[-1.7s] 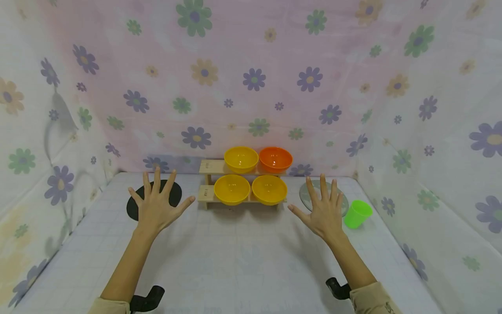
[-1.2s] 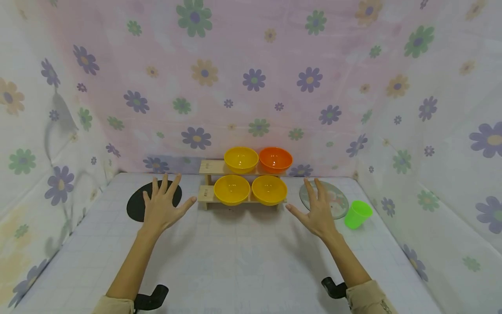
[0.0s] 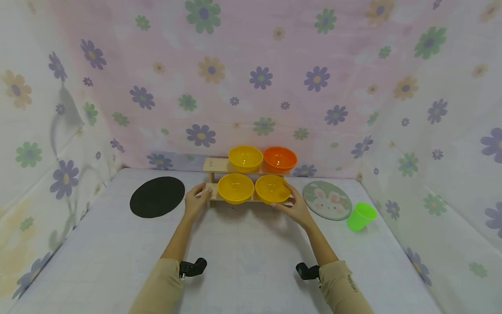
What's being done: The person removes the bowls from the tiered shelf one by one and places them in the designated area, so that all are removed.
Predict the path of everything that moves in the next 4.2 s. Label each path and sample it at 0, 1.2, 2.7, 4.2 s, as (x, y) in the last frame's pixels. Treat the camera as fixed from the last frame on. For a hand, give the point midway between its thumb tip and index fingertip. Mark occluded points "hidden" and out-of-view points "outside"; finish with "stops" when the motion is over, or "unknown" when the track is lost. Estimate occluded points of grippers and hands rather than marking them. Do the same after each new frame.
yellow plastic bowl: (273, 189) (273, 207) (221, 231) (220, 232)
right hand: (283, 193) (284, 212) (235, 232) (253, 190)

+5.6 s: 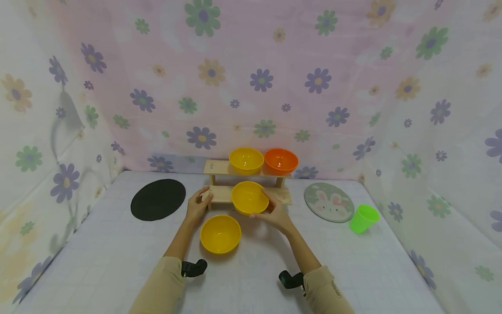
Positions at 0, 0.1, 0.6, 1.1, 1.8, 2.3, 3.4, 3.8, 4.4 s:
yellow plastic bowl: (250, 198) (253, 200) (259, 213) (261, 223) (261, 229) stops
right hand: (261, 201) (264, 203) (270, 216) (273, 225) (272, 232) (273, 233) (291, 200) (296, 182) (293, 164)

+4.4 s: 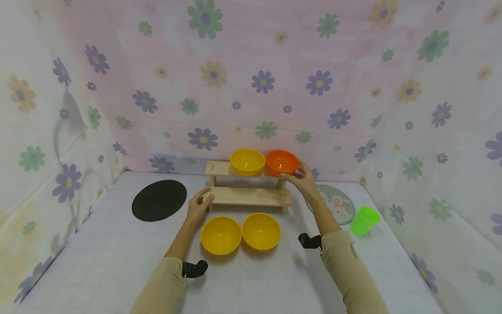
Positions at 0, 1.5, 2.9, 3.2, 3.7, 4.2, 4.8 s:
orange plastic bowl: (282, 163) (291, 175) (304, 215) (303, 223) (300, 229) stops
right hand: (294, 166) (302, 180) (316, 220) (314, 228) (312, 234) (311, 234) (317, 223)

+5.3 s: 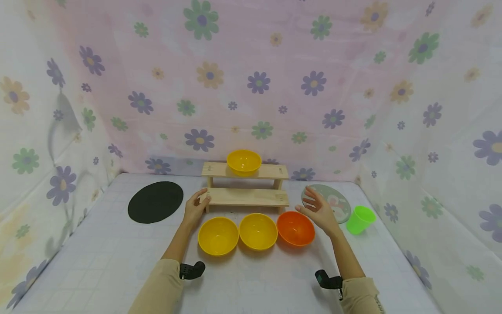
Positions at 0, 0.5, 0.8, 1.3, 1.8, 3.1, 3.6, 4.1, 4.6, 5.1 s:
yellow plastic bowl: (244, 162) (244, 162) (244, 162) (244, 162) (244, 163) (253, 163) (261, 170) (284, 183) (309, 205) (331, 219)
right hand: (307, 198) (287, 177) (277, 168) (264, 166) (257, 167) (264, 169) (274, 175) (298, 189) (324, 212) (345, 228)

